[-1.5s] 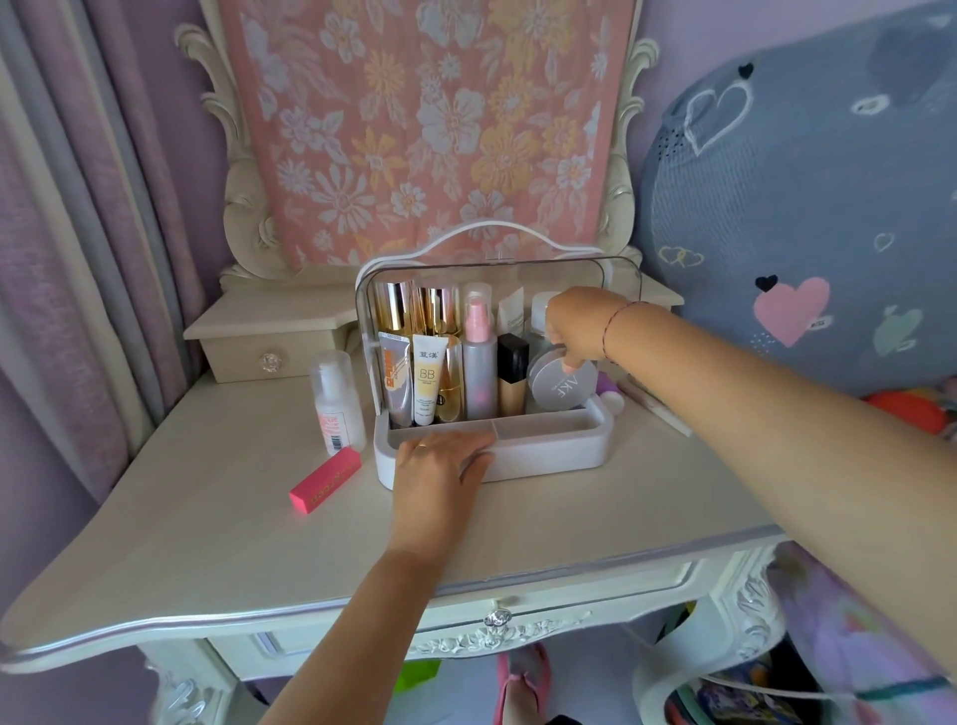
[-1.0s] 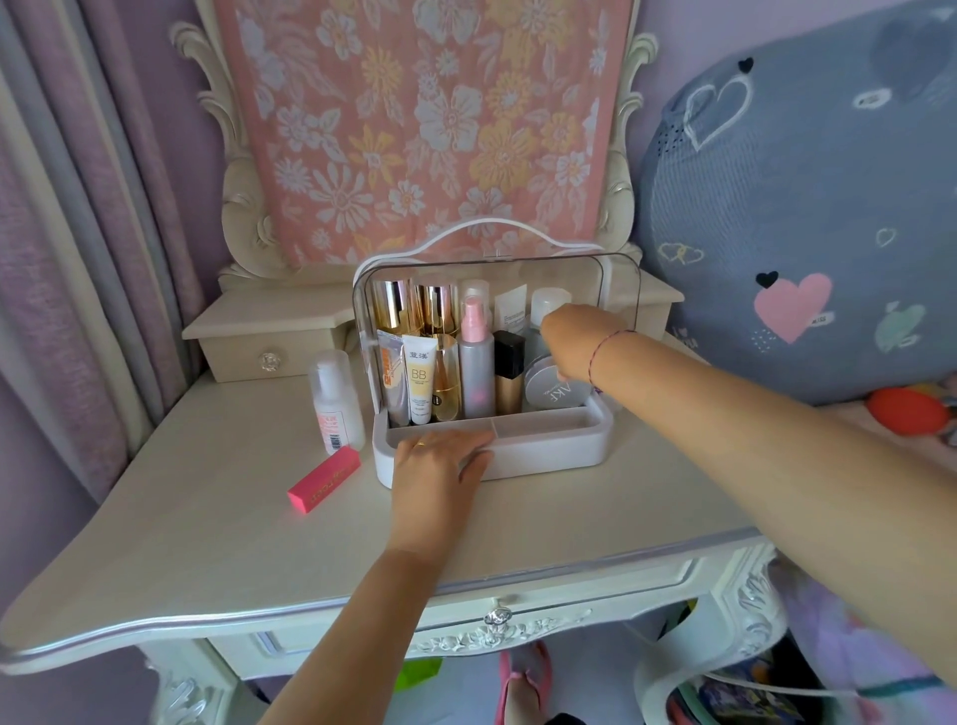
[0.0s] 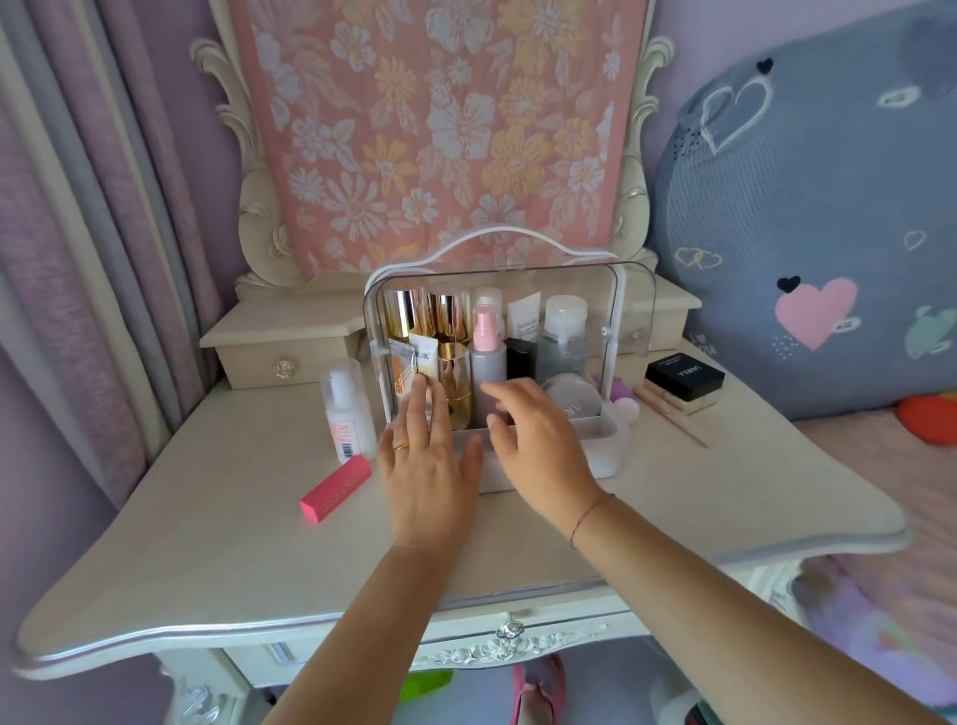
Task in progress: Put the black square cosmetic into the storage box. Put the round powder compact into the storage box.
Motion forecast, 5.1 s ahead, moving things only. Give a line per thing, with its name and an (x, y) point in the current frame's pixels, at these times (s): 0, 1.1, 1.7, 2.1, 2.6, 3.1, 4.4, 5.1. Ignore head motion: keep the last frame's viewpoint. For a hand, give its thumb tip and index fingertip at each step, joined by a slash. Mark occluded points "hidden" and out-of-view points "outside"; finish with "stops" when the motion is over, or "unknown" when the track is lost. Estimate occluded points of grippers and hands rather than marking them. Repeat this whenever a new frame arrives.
black square cosmetic case: (685, 381) (685, 381) (685, 381) (685, 381) (685, 381) (685, 381) (587, 397) (575, 406)
left hand: (472, 432)/(433, 386) (477, 427)/(440, 375) (472, 432)/(440, 393) (472, 433)/(441, 392) (465, 438)/(432, 390) (535, 462)/(511, 427) (573, 404)/(558, 368) (556, 423)/(545, 389)
right hand: (495, 412)/(483, 387) (521, 387)/(521, 373) (516, 350)/(535, 371) (512, 351)/(528, 344) (534, 354)/(539, 338) (681, 417)/(684, 403) (592, 438)/(611, 357) (603, 420)/(598, 386)

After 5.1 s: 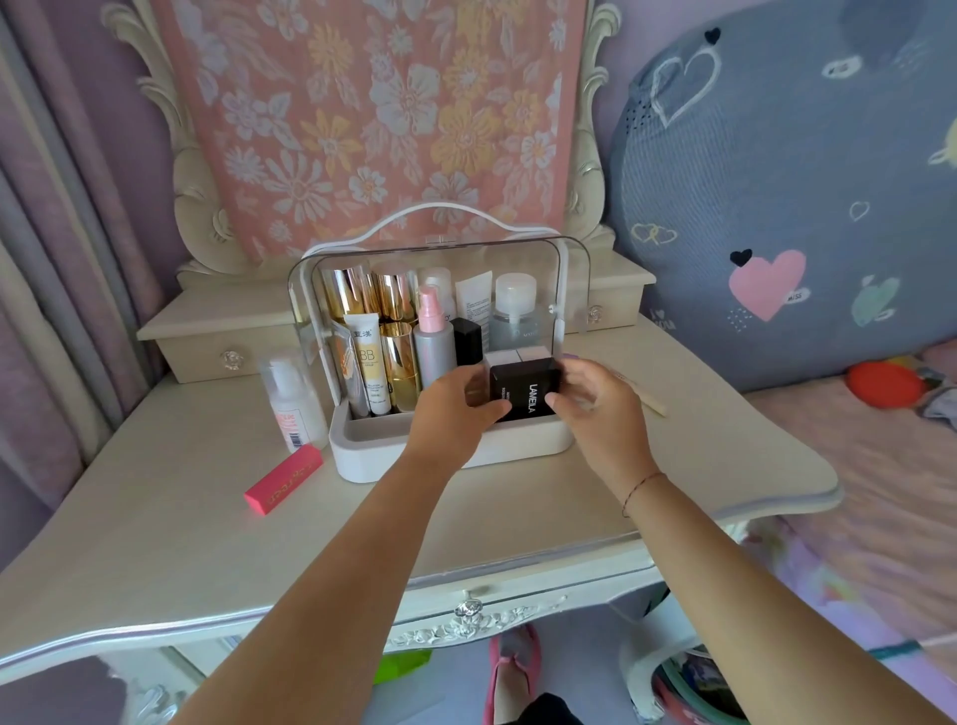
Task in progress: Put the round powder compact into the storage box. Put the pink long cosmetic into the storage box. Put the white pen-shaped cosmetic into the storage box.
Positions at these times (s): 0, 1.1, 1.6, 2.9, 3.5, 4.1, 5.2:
long pink lipstick: (284, 478) (284, 478) (284, 478) (482, 400) stops
white pen-shaped cosmetic: (648, 401) (648, 401) (648, 401) hidden hidden (624, 384) (469, 332)
left hand: (507, 402)/(496, 369) (517, 418)/(500, 390) (295, 482)/(251, 460) (416, 461)/(421, 430) stops
right hand: (553, 397)/(548, 364) (551, 403)/(554, 384) (415, 459)/(421, 443) (479, 390)/(468, 371) (586, 365)/(576, 367) (630, 394)/(646, 416) (458, 320)/(462, 337)

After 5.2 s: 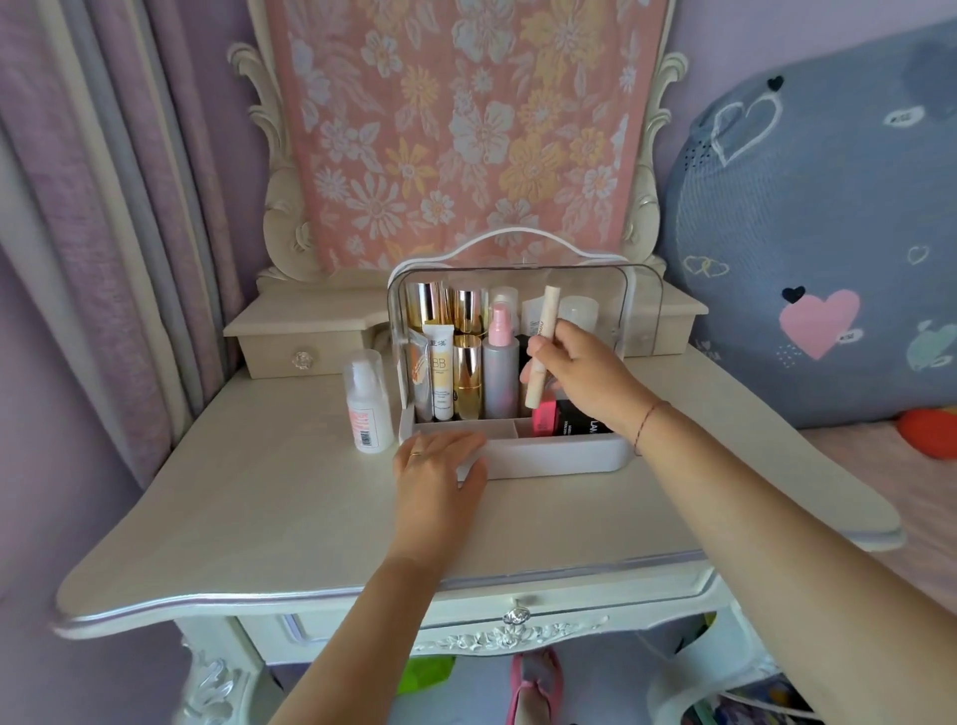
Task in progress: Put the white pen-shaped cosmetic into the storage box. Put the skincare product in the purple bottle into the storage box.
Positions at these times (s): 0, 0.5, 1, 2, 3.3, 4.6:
white pen-shaped cosmetic: (541, 347) (505, 419) (508, 406) (524, 389) (534, 377) (534, 377)
purple sunscreen bottle: (631, 399) (631, 399) (631, 399) hidden (629, 397) (500, 393)
left hand: (477, 461)/(485, 434) (477, 444)/(439, 378) (480, 440)/(479, 424) (469, 463)/(472, 441) (469, 459)/(474, 442) (495, 409)/(490, 400)
right hand: (531, 335)/(530, 352) (513, 431)/(513, 414) (500, 417)/(490, 403) (516, 393)/(530, 390) (607, 378)/(630, 398) (519, 409)/(513, 400)

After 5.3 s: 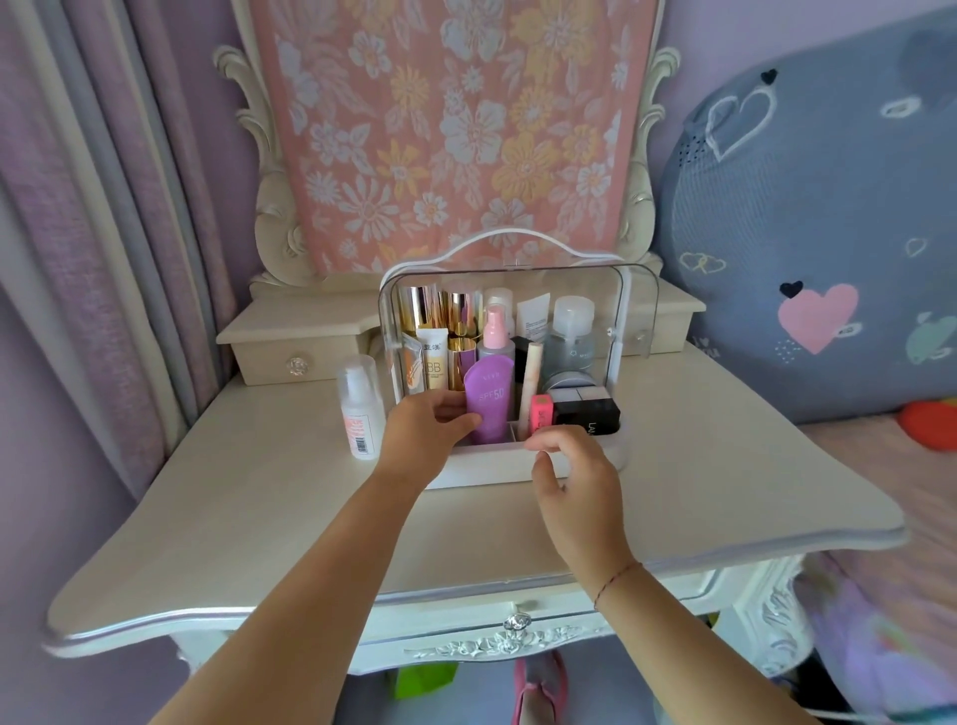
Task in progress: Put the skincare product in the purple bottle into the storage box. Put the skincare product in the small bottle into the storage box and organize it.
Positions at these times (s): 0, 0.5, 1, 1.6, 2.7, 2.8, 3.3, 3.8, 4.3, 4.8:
purple sunscreen bottle: (489, 398) (483, 398) (474, 398) (449, 422) stops
small white bottle with clear cap: (362, 408) (362, 408) (362, 408) (361, 405) (394, 392) (419, 395) (440, 391) (481, 416) (454, 403) (427, 398)
left hand: (478, 415)/(471, 396) (476, 418)/(469, 403) (473, 421)/(468, 404) (367, 393)/(333, 395) (415, 431)/(392, 398) (435, 433)/(412, 399) (452, 430)/(419, 391) (445, 429)/(431, 390) (481, 429)/(441, 392) (439, 430)/(403, 395)
right hand: (547, 454)/(529, 445) (555, 349)/(571, 333) (526, 361)/(529, 343) (522, 379)/(532, 368) (407, 376)/(418, 335) (387, 383)/(398, 341) (414, 346)/(432, 317) (447, 341)/(440, 353) (545, 325)/(524, 322) (542, 371)/(515, 362)

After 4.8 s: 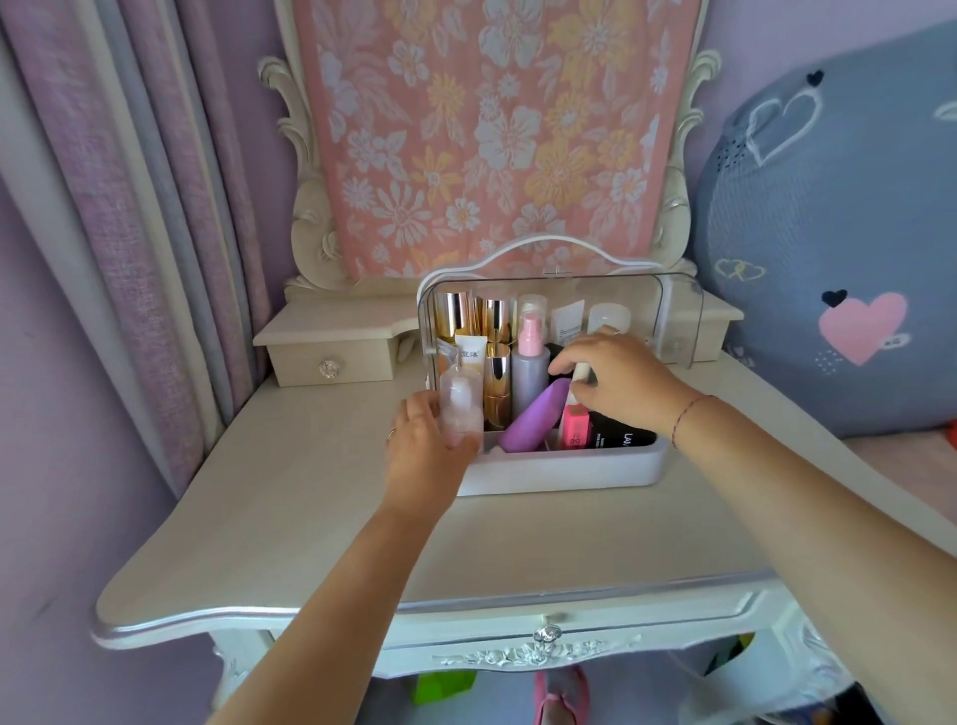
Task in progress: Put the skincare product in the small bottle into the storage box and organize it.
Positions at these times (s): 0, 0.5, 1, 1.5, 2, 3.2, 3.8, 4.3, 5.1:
white pen-shaped cosmetic: (579, 381) (580, 382) (578, 393) (567, 397) stops
purple sunscreen bottle: (537, 417) (554, 400) (533, 403) stops
white storage box with clear lid: (543, 393) (543, 393) (543, 393) (543, 393) (543, 393) (543, 392) (506, 389) (379, 383) (319, 378)
left hand: (473, 437)/(437, 400) (554, 402)/(541, 388) (522, 396)/(521, 389) (482, 412)/(435, 392) (481, 422)/(438, 401) (470, 427)/(429, 408) (435, 432)/(416, 445) (302, 424)/(300, 392) (234, 421)/(227, 396)
right hand: (577, 379)/(549, 370) (577, 373)/(568, 354) (552, 376)/(541, 371) (538, 367)/(534, 370) (549, 380)/(540, 372) (650, 429)/(669, 392) (591, 431)/(604, 385) (465, 424)/(476, 384) (398, 425)/(422, 377)

